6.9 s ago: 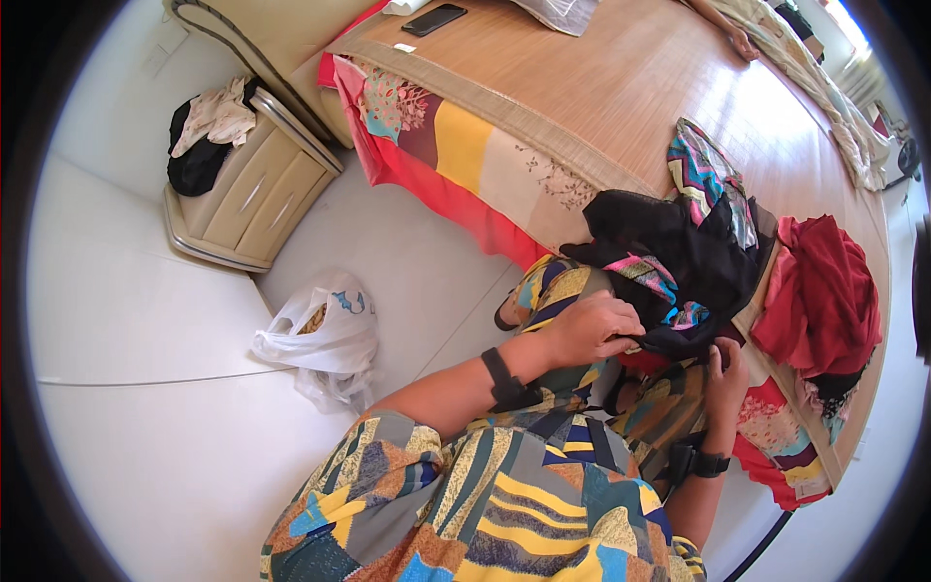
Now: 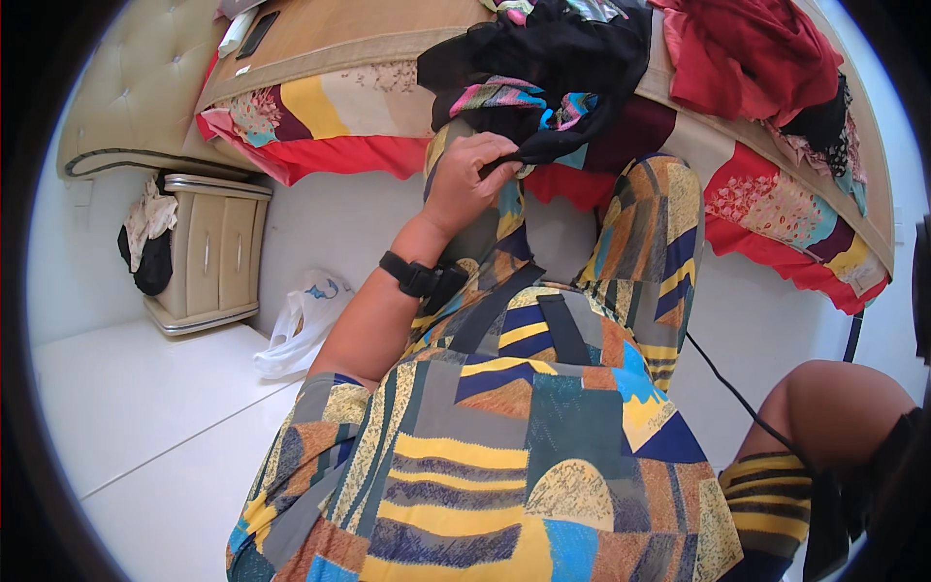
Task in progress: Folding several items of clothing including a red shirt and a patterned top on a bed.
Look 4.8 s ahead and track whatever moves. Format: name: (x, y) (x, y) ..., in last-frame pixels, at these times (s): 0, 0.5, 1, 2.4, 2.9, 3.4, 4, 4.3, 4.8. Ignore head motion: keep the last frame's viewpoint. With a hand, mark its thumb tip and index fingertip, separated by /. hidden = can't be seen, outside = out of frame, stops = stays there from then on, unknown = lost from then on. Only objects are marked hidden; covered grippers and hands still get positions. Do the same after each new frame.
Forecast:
black top with colorful zigzag pattern: (550, 73) (564, 49) (555, 53) (587, 267) (605, 167) outside (588, 114) (577, 112) (576, 114)
left hand: (520, 166)/(518, 153) (522, 176)/(520, 162) (494, 158)/(501, 141) (302, 413)/(325, 385) (322, 107)/(374, 89) outside (446, 172)/(446, 175) (464, 183)/(451, 164) (493, 225)/(505, 211)

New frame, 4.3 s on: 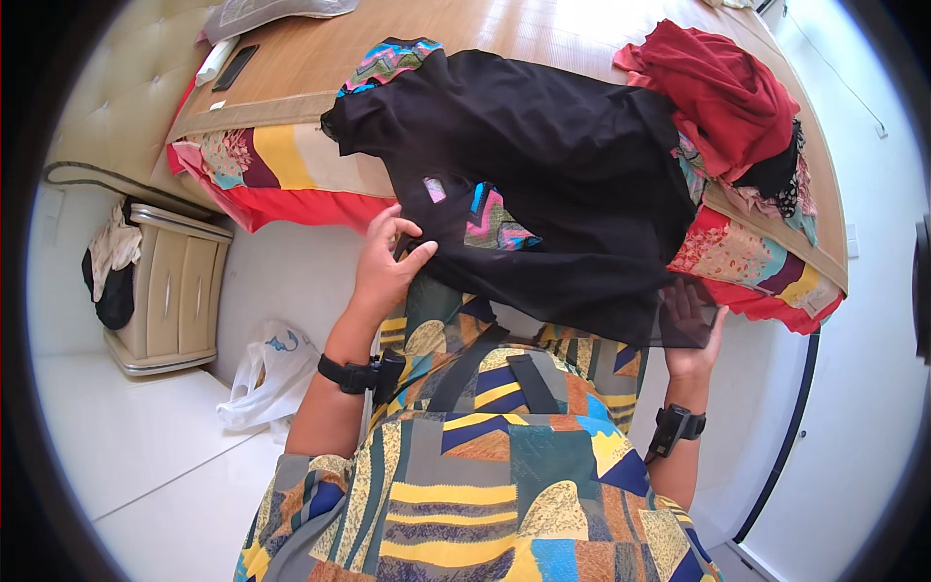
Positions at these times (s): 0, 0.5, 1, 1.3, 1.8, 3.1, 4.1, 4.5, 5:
black top with colorful zigzag pattern: (535, 178) (534, 180) (534, 190) (530, 199) (536, 196) (532, 179) (526, 181) (526, 193) (538, 203)
left hand: (432, 248)/(420, 229) (458, 286)/(469, 274) (433, 295)/(437, 286) (435, 316)/(436, 305) (457, 254)/(462, 221) (461, 275)/(458, 258) (475, 277)/(488, 237) (468, 263)/(476, 224) (456, 238)/(470, 194)
right hand: (718, 302)/(689, 282) (700, 300)/(698, 282) (708, 306)/(708, 293) (692, 296)/(702, 276) (609, 317)/(608, 309) (505, 272)/(489, 227) (507, 290)/(512, 269) (560, 285)/(568, 267) (635, 335)/(659, 307)

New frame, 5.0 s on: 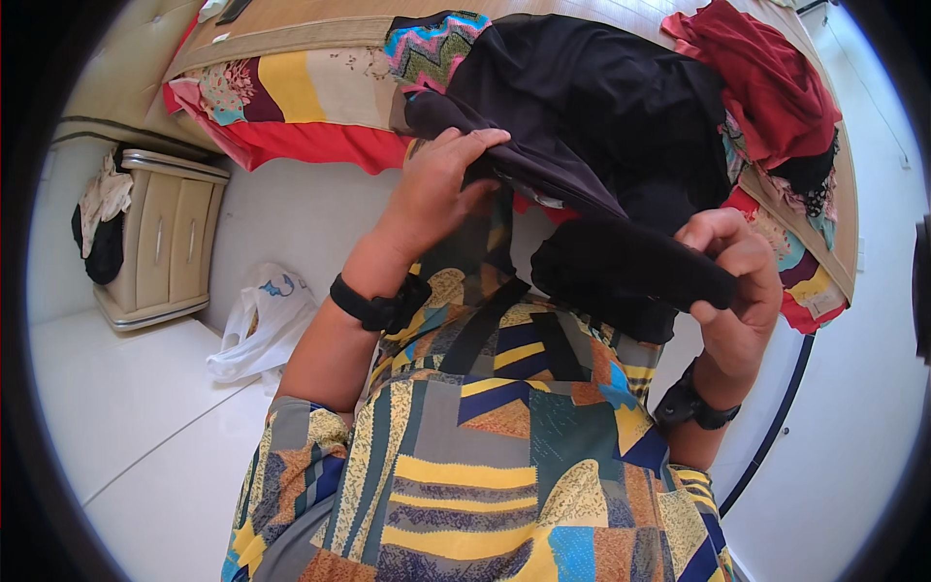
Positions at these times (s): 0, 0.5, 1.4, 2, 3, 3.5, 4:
black top with colorful zigzag pattern: (589, 153) (604, 157) (702, 196) (649, 104) (708, 129) (695, 133) (674, 139)
left hand: (483, 182)/(505, 135) (445, 141)/(475, 95) (544, 196)/(528, 177) outside outside unknown
right hand: (685, 310)/(712, 284) (701, 362)/(735, 334) unknown

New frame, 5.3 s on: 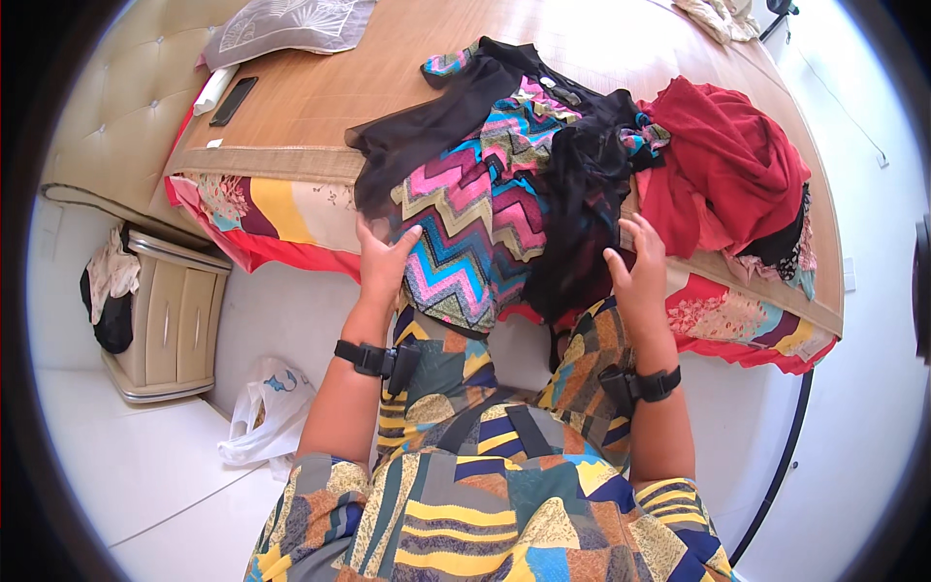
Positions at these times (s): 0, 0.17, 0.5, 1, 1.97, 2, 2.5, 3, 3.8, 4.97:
black top with colorful zigzag pattern: (502, 182) (502, 184) (501, 191) (505, 201) (509, 209) (509, 211) (512, 219) (524, 234) (524, 244) (502, 247)
left hand: (421, 231)/(371, 206) (419, 224)/(373, 209) (422, 232)/(422, 215) (433, 274)/(455, 256) (444, 285)/(456, 261) (446, 286)/(457, 261) (455, 291)/(463, 265) (453, 291)/(460, 273) (450, 294)/(453, 265) (477, 310)/(479, 287)
right hand: (610, 252)/(626, 222) (608, 263)/(625, 233) (608, 257)/(628, 239) (583, 251)/(596, 236) (568, 265)/(555, 273) (565, 269)/(553, 272) (604, 253)/(576, 242) (584, 273)/(571, 258) (585, 279)/(567, 262) (534, 290)/(520, 294)

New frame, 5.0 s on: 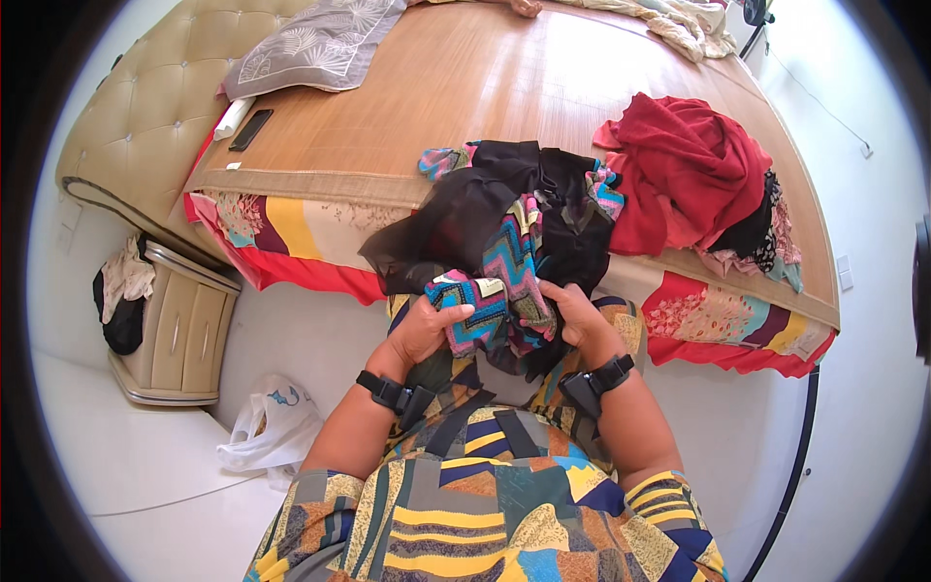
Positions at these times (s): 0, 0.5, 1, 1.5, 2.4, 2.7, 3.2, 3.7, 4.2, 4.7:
black top with colorful zigzag pattern: (498, 244) (507, 246) (527, 258) (546, 271) (512, 285) (522, 292) (535, 295) (491, 312) (489, 315) (486, 321)
left hand: (472, 308)/(475, 286) (469, 303)/(474, 287) (471, 302)/(476, 287) (475, 296)/(479, 288) (495, 330)/(501, 323) (501, 336)/(497, 327) (496, 340)/(494, 328) (486, 329)/(492, 307) (452, 304)/(468, 283) (463, 306)/(479, 297)
right hand: (533, 286)/(519, 289) (572, 259)/(552, 253) (601, 253)/(575, 249) (627, 253)/(606, 237) (530, 295)/(519, 285) (549, 271)/(525, 279) (588, 251)/(553, 247) (497, 312)/(494, 312) (515, 301)/(495, 307) (496, 326)/(489, 309)

